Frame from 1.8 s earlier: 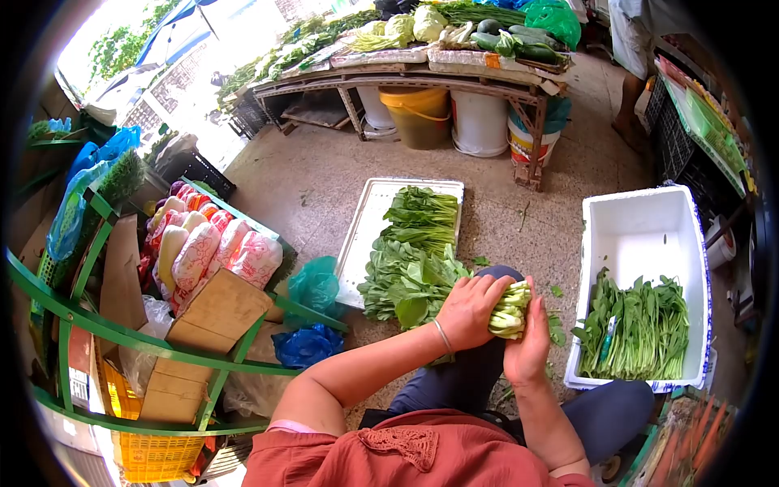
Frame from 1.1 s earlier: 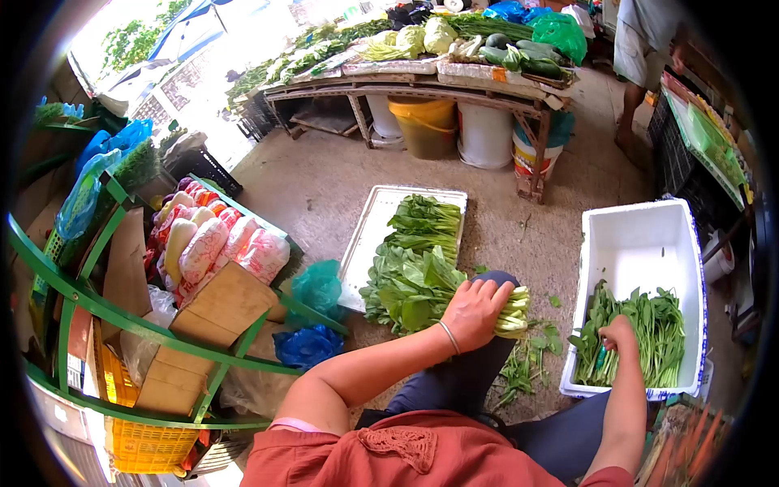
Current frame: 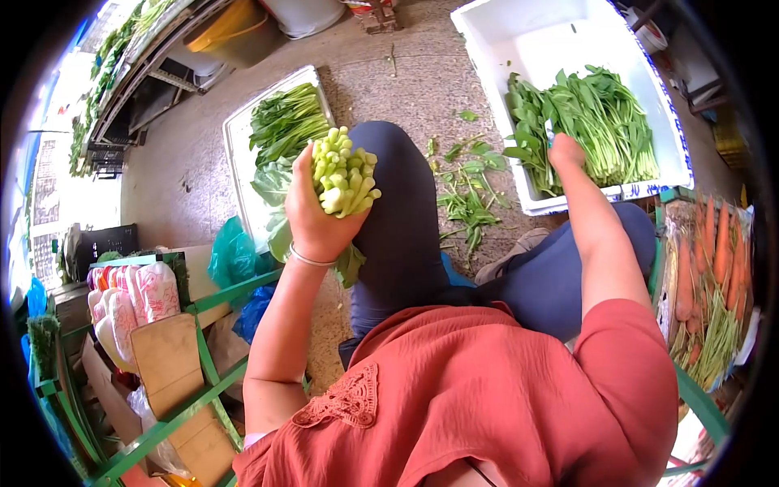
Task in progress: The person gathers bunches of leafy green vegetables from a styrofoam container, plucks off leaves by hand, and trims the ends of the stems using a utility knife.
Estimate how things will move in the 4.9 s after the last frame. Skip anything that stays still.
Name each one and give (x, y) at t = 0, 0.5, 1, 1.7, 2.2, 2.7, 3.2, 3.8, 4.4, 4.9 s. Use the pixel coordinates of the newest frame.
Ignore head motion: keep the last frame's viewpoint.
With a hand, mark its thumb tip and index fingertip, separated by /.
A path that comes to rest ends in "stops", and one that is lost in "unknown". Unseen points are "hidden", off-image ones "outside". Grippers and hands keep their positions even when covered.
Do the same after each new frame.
bunch of leafy greens: (326, 195) (270, 196) (409, 204) (444, 201) (439, 176) (443, 185) (446, 192) (448, 200) (450, 194) (445, 198)
teal-handled utility knife: (550, 136) (562, 131) (527, 108) (471, 151) (495, 148) (498, 139) (489, 169) (480, 164) (495, 144) (490, 141)
left hand: (366, 191)/(315, 141) (297, 201)/(275, 163) (409, 181)/(435, 121) (452, 189)/(476, 164) (460, 194)/(460, 159) (458, 209)/(470, 172) (460, 216)/(466, 160) (460, 222)/(468, 169) (463, 213)/(469, 158) (452, 226)/(472, 196)
right hand: (554, 149)/(558, 146) (566, 138)/(570, 135) (502, 121)/(497, 113) (449, 165)/(461, 150) (494, 136)/(475, 121) (492, 147)/(482, 105) (483, 170)/(472, 137) (479, 164)/(468, 147) (493, 143)/(480, 136) (490, 140)/(474, 130)

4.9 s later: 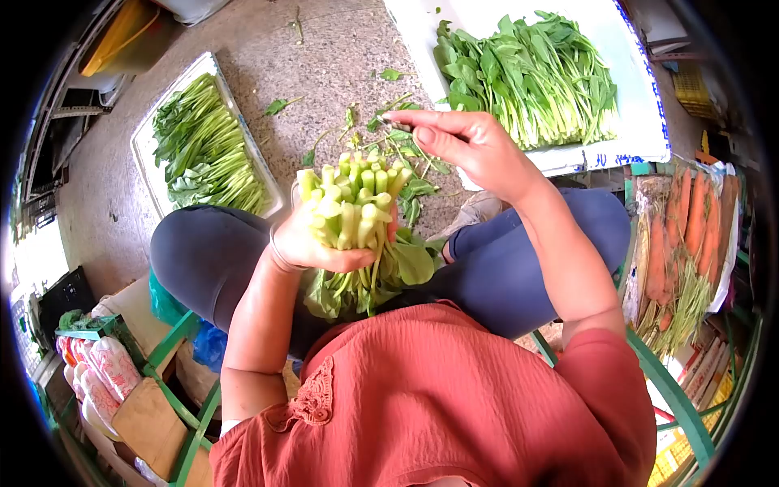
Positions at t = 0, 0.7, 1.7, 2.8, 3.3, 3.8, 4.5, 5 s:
bunch of leafy greens: (359, 225) (357, 218) (362, 216) (360, 201) (355, 189) (368, 194) (365, 193) (369, 186)
teal-handled utility knife: (414, 129) (413, 194) (404, 172) (410, 149) (411, 201) (406, 187) (408, 175) (436, 125)
left hand: (372, 263)/(395, 214) (376, 242)/(378, 198) (378, 230)/(386, 200) (390, 217)/(369, 149) (389, 212)/(365, 141) (401, 217)/(373, 143) (399, 209)/(367, 138) (395, 208)/(367, 138)
right hand: (412, 138)/(389, 120) (412, 212)/(379, 175) (408, 181)/(384, 157) (407, 168)/(391, 120) (406, 221)/(385, 166) (402, 203)/(382, 168) (399, 185)/(375, 158) (432, 137)/(421, 108)

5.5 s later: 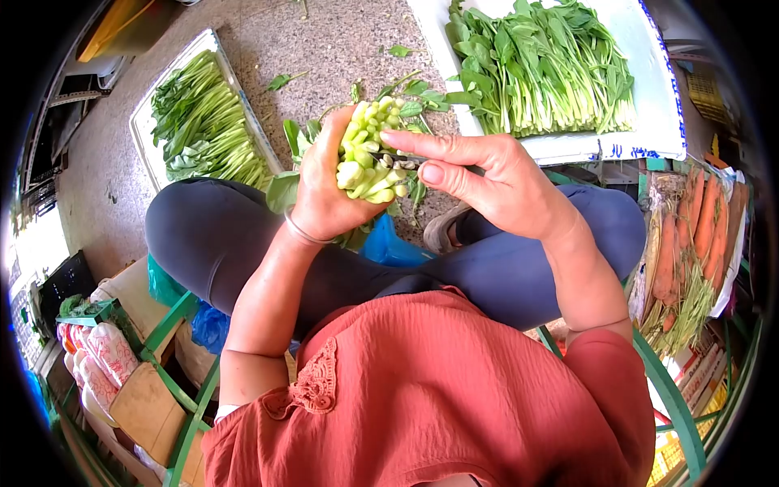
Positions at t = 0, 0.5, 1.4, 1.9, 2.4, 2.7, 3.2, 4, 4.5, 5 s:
bunch of leafy greens: (365, 164) (368, 159) (365, 185) (363, 191) (366, 199) (362, 195) (351, 149) stops
teal-handled utility knife: (420, 163) (414, 149) (424, 151) (430, 169) (434, 142) (417, 154) (400, 178) (424, 120) (435, 107) (432, 116)
left hand: (397, 183)/(362, 110) (399, 178)/(362, 110) (393, 210)/(393, 170) (379, 204)/(384, 147) (380, 221)/(400, 159) (379, 215)/(392, 169) (399, 176)/(377, 112) (381, 160)/(350, 105) (392, 158)/(345, 97) (393, 156)/(346, 99)
right hand: (418, 177)/(391, 138) (415, 161)/(394, 138) (423, 163)/(396, 126) (425, 188)/(405, 113) (423, 164)/(399, 116) (419, 171)/(393, 124) (386, 197)/(377, 116) (413, 133)/(404, 89) (424, 115)/(424, 69) (415, 133)/(412, 87)

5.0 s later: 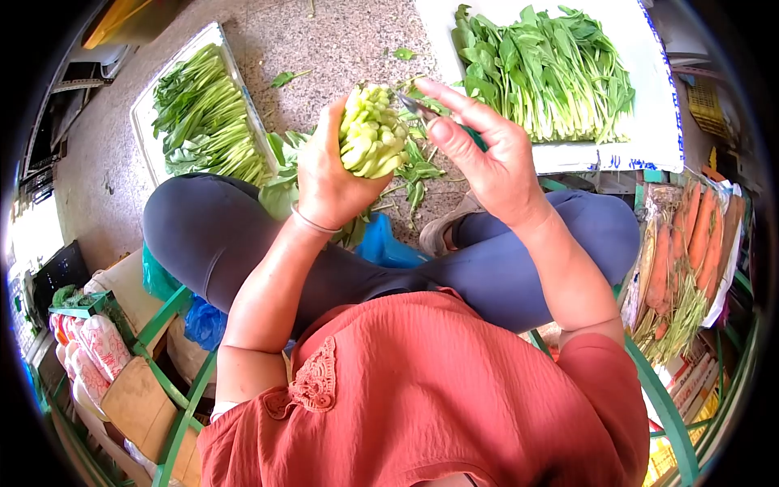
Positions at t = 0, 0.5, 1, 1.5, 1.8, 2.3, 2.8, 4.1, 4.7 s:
bunch of leafy greens: (362, 146) (361, 160) (344, 155) (171, 118) (107, 105) (175, 104) (207, 87) stops
teal-handled utility knife: (441, 122) (402, 155) (359, 210) (414, 140) (376, 47) (408, 90) hidden (664, 133) (652, 187)
left hand: (397, 159)/(354, 99) (414, 165)/(378, 109) (411, 163)/(373, 103) (295, 87)/(223, 41) (164, 71)/(147, 42) (211, 118)/(217, 90) (221, 134)/(215, 85) (199, 82)/(184, 68) (486, 66)/outside
right hand: (423, 138)/(422, 92) (400, 160)/(407, 141) (406, 182)/(399, 160) (468, 120)/(466, 105) (446, 106)/(444, 78) (437, 130)/(439, 120) unknown

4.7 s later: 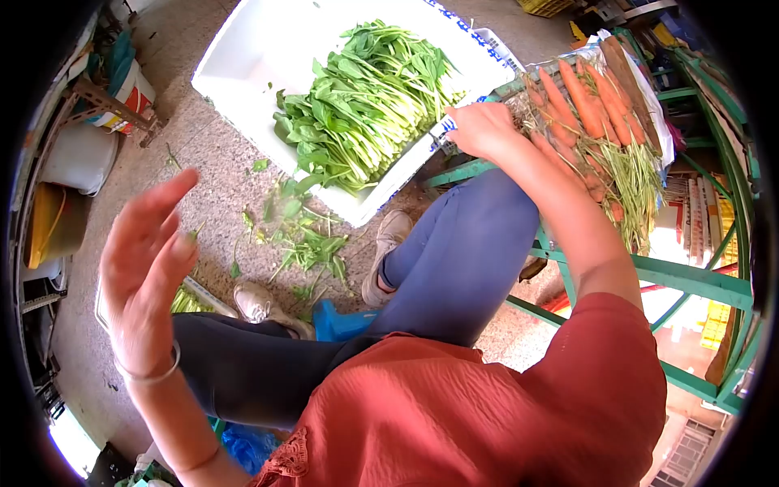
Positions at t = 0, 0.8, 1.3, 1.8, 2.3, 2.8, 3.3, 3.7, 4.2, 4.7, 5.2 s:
teal-handled utility knife: (460, 124) (478, 125) stops
bunch of leafy greens: (343, 136) (349, 119) (335, 118) (339, 125) (335, 132) (325, 134) (320, 133) (313, 132) (261, 110) (179, 163) (120, 236)
left hand: (185, 236)/(180, 184) (344, 112)/(353, 129) (331, 100)/(362, 116) (337, 113)/(355, 116) (322, 124)/(338, 124) (304, 126)/(334, 120) (295, 125)/(340, 118) (284, 127)/(332, 118) (204, 122)/(286, 75) (132, 206)/(174, 144) (90, 292)/(99, 221)
right hand: (451, 134)/(451, 113) (397, 94)/(396, 98) (363, 119)/(384, 121) (396, 99)/(396, 109) (398, 105)/(402, 111) (372, 130)/(386, 134) (365, 135)/(379, 129) (377, 128)/(379, 123) (374, 116)/(385, 111) (214, 168)/(222, 161) (179, 208)/(184, 195)

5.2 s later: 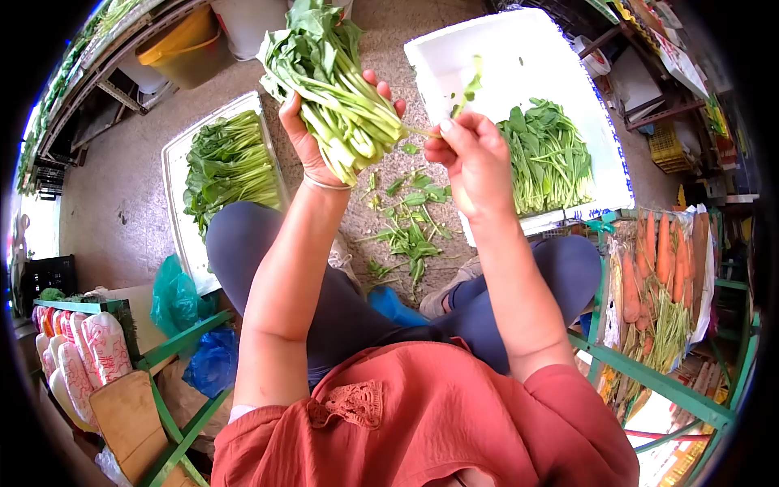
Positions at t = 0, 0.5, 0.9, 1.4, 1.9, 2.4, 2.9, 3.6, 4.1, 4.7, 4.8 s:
bunch of leafy greens: (331, 95) (343, 84) (336, 88) (347, 81) (362, 84) (392, 85) (392, 92) (391, 92) (377, 92) (389, 90) (389, 93)
left hand: (280, 99)/(354, 65) (316, 81)/(376, 63) (324, 83)/(365, 68) (351, 81)/(379, 75) (344, 81)/(387, 66) (366, 88)/(415, 76) (366, 91)/(424, 75) (375, 93)/(420, 77) (345, 89)/(396, 67) (338, 94)/(416, 73) (341, 96)/(417, 76)
right hand: (445, 125)/(450, 121) (396, 116)/(409, 111) (379, 119)/(393, 122) (364, 133)/(374, 120) (398, 157)/(405, 152) (409, 148)/(409, 130) (435, 121)/(444, 106) (448, 124)/(453, 122) (461, 165)/(474, 167) (450, 109)/(448, 121) (465, 96)/(460, 106)

